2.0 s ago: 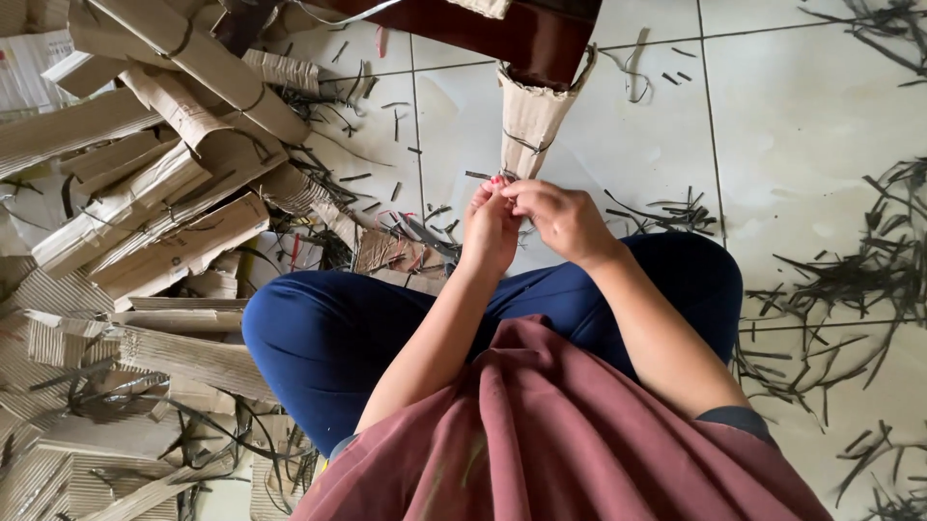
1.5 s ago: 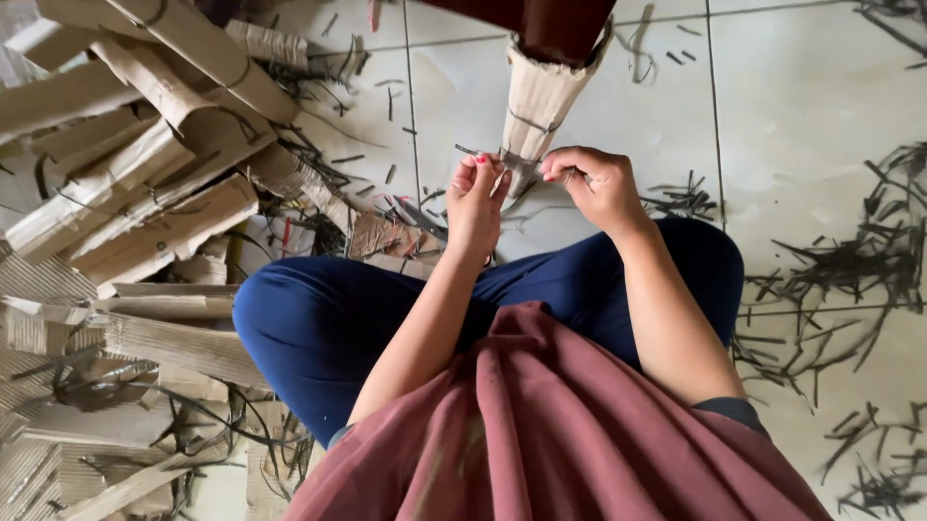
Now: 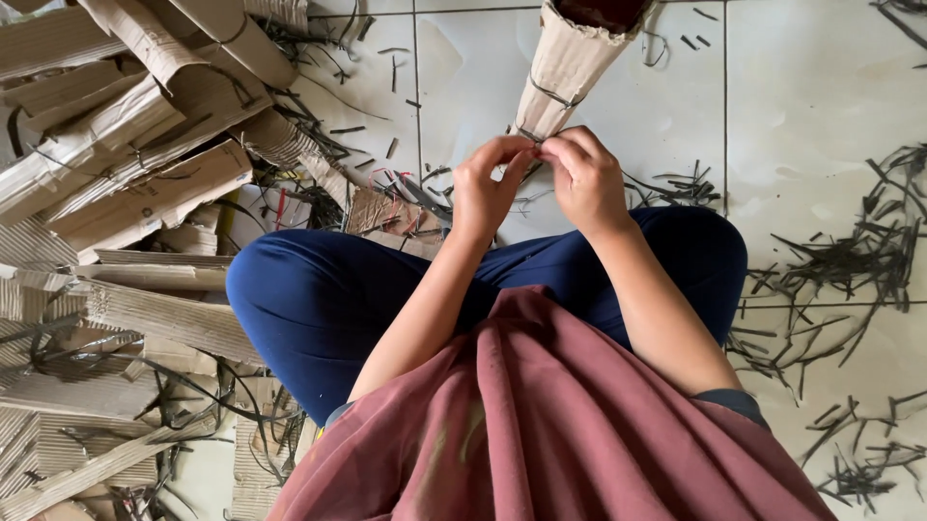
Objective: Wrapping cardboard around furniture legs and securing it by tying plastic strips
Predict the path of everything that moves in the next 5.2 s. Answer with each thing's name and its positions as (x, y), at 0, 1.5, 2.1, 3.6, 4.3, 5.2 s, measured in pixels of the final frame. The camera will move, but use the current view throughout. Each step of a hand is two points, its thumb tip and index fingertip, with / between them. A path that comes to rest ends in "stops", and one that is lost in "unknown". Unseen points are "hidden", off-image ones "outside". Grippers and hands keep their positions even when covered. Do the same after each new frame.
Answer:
scissors with black and red handles: hidden (477, 216) (605, 190) (467, 233) stops
black plastic strip: (532, 139) (522, 121) (516, 130) (509, 118) stops
black plastic strip: hidden hidden hidden (439, 183) (458, 159) (571, 92)
left hand: (529, 153)/(532, 144) (535, 135)/(533, 116) (511, 159)/(513, 160) (416, 183)/(413, 162) (459, 161)/(458, 170) (480, 162)/(469, 143)
right hand: (545, 147)/(542, 149) (496, 221)/(495, 203) (655, 236)/(647, 214) (461, 196)/(466, 194) (475, 181)/(469, 177) (598, 95)/(593, 89)

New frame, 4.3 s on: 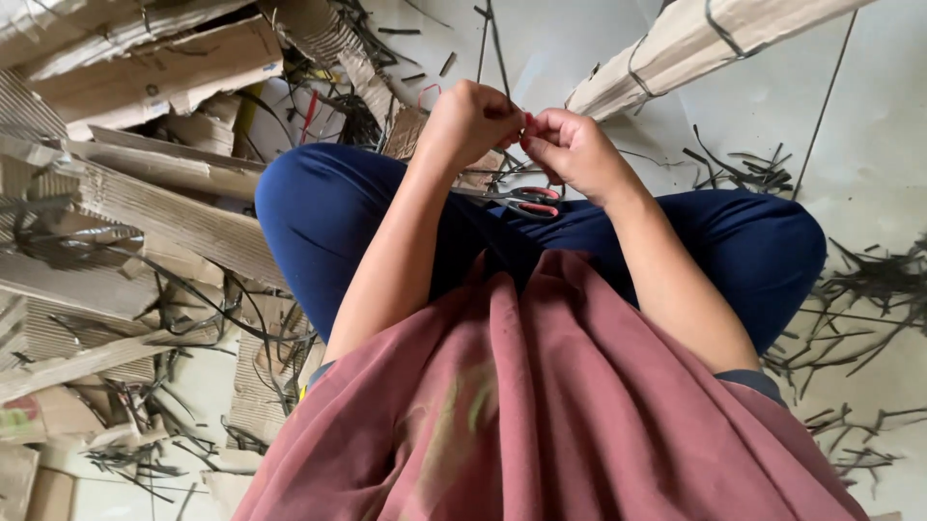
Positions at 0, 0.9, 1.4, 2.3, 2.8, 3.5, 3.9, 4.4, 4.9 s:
black plastic strip: (516, 119) (622, 69) (572, 103) (566, 133) (566, 122) (554, 142) (563, 117) (570, 124) (572, 113)
left hand: (518, 121)/(514, 130) (516, 127)/(507, 104) (515, 112)/(517, 90) (559, 139)/(567, 141) (560, 146)/(558, 116) (552, 153)/(555, 158) (510, 127)/(531, 134) (565, 131)/(568, 132) (565, 137)/(560, 117)
right hand: (528, 145)/(523, 140) (652, 77)/(649, 70) (577, 100)/(570, 104) (570, 148)/(572, 164) (573, 125)/(581, 131) (573, 151)/(567, 145) (610, 120)/(601, 118) (579, 150)/(580, 145) (579, 137)/(578, 127)

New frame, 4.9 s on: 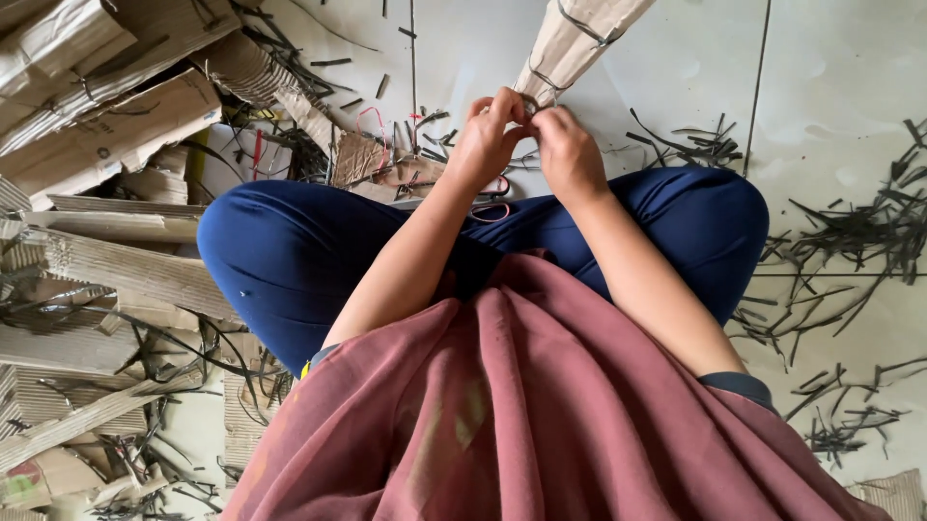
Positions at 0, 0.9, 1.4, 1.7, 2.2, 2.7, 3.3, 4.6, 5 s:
scissors with black and red handles: (485, 203) (485, 203) (485, 203) (485, 203) (556, 150) (596, 138) (568, 145) (469, 202) (469, 202)
black plastic strip: (530, 107) (530, 116) (521, 108) (517, 93) (510, 102) (518, 114) (513, 106) stops
left hand: (528, 132)/(517, 113) (531, 131)/(529, 129) (505, 115)/(506, 123) (515, 109)/(513, 112) (502, 122)/(495, 123) (503, 141)/(505, 136) (516, 156)/(510, 146) (420, 146)/(408, 145) (428, 125)/(416, 120)
right hand: (538, 131)/(534, 121) (537, 135)/(534, 131) (556, 133)/(550, 133) (515, 161)/(510, 161) (593, 181)/(607, 149) (592, 173)/(630, 172) (573, 164)/(612, 176) (397, 97)/(374, 55) (369, 54)/(374, 39)

